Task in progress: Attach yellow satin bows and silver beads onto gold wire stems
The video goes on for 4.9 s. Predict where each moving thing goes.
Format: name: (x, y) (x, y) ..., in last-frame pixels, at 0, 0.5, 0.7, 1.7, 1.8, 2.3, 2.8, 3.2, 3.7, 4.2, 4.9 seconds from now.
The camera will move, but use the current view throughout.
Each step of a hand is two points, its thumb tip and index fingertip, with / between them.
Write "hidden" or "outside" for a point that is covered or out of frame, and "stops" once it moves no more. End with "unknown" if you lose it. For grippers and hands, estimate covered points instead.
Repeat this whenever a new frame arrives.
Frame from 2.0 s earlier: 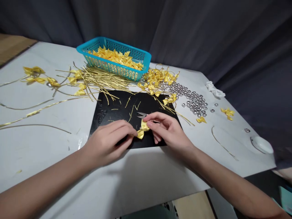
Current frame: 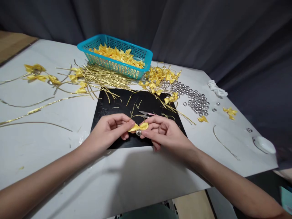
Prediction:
yellow satin bow with silver bead and gold loop: (139, 128) (139, 128) (139, 128) (140, 139) (138, 140) (143, 141) (145, 133) (141, 127) (143, 138) (139, 127) (136, 127)
left hand: (136, 122)/(133, 130) (137, 123)/(133, 132) (137, 123)/(133, 132) (140, 128)/(135, 138) (139, 128)/(137, 138) (138, 127)/(133, 132) (146, 139)/(141, 136) (138, 128)/(138, 133) (142, 137)/(139, 143) (136, 126)/(133, 134) (136, 126)/(132, 128)
right hand: (138, 133)/(141, 126) (139, 134)/(141, 127) (139, 133)/(141, 126) (142, 125)/(142, 133) (143, 124)/(143, 132) (145, 122)/(146, 134) (148, 118)/(148, 121) (143, 128)/(141, 126) (148, 121)/(149, 127) (142, 130)/(138, 125) (140, 137)/(139, 130)

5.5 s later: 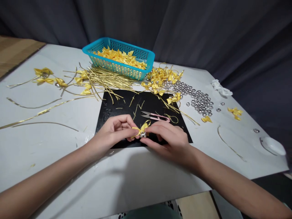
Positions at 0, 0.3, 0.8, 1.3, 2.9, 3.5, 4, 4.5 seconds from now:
yellow satin bow with silver bead and gold loop: (142, 131) (142, 132) (142, 133) (142, 133) (150, 124) (166, 58) hidden hidden
gold wire stem: hidden hidden hidden hidden hidden hidden (137, 111) (129, 123)
left hand: (140, 131)/(136, 133) (140, 132)/(136, 134) (140, 132)/(137, 134) (143, 125)/(144, 133) (153, 125)/(142, 129) (143, 115)/(136, 115) (130, 126)/(132, 124) (132, 116)/(131, 120)
right hand: (143, 140)/(143, 135) (143, 141)/(146, 136) (144, 144)/(146, 131) (143, 141)/(142, 132) (151, 124)/(150, 124) (166, 66)/(163, 69) (148, 96)/(144, 93) (137, 120)/(135, 117)

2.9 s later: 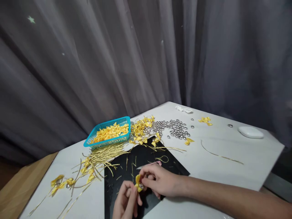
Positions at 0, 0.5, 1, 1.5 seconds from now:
yellow satin bow with silver bead and gold loop: (139, 183) (130, 130) hidden hidden
gold wire stem: hidden hidden (130, 174) (126, 191)
left hand: (137, 186)/(137, 192) (128, 180)/(128, 181) (128, 194)/(130, 190) (126, 183)/(128, 186)
right hand: (140, 182)/(139, 183) (132, 134)/(132, 135) (132, 158)/(129, 156) (130, 185)/(130, 182)

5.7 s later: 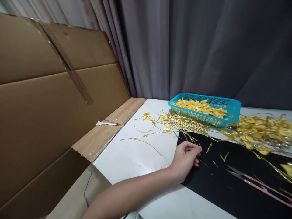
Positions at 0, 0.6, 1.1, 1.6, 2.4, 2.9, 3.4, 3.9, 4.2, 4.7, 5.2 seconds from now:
gold wire stem: (202, 161) (201, 161) hidden hidden (223, 175) (214, 187) (210, 190) (231, 183) (231, 186) (229, 187) (248, 183)
left hand: (201, 148)/(198, 150) (200, 148)/(198, 149) (212, 160)/(215, 160) (240, 187)/(229, 182) (225, 168)/(217, 167) (245, 185)/(228, 182) (239, 188)/(233, 189) (250, 185)/(237, 187) (249, 182)/(234, 186) (250, 181)/(236, 190) (247, 182)/(239, 190)

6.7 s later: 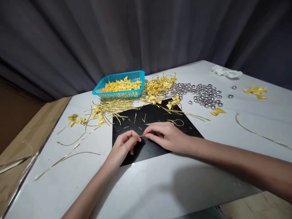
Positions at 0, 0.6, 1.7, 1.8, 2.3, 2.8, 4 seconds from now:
gold wire stem: (141, 136) (136, 123) (139, 128) (140, 128) (136, 125) (134, 125) (146, 135)
left hand: (141, 135)/(140, 142) (119, 127)/(120, 132) (132, 129)/(133, 135) (132, 129)/(133, 136) (120, 129)/(121, 134) (115, 129)/(116, 135) (147, 136)/(147, 137)
right hand: (146, 137)/(143, 139) (154, 119)/(153, 122) (149, 127)/(146, 130) (150, 125)/(147, 126) (152, 122)/(153, 123) (152, 121)/(153, 122) (149, 132)/(147, 133)

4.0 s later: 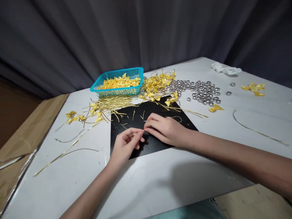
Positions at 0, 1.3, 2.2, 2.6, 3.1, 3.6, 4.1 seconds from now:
left hand: (145, 132)/(145, 133) (143, 133)/(144, 131) (143, 133)/(143, 135) (143, 133)/(141, 136) (140, 133)/(139, 133) (141, 132)/(140, 132) (141, 132)/(141, 132)
right hand: (147, 128)/(146, 129) (148, 133)/(144, 132) (142, 135)/(139, 133) (140, 134)/(145, 134) stops

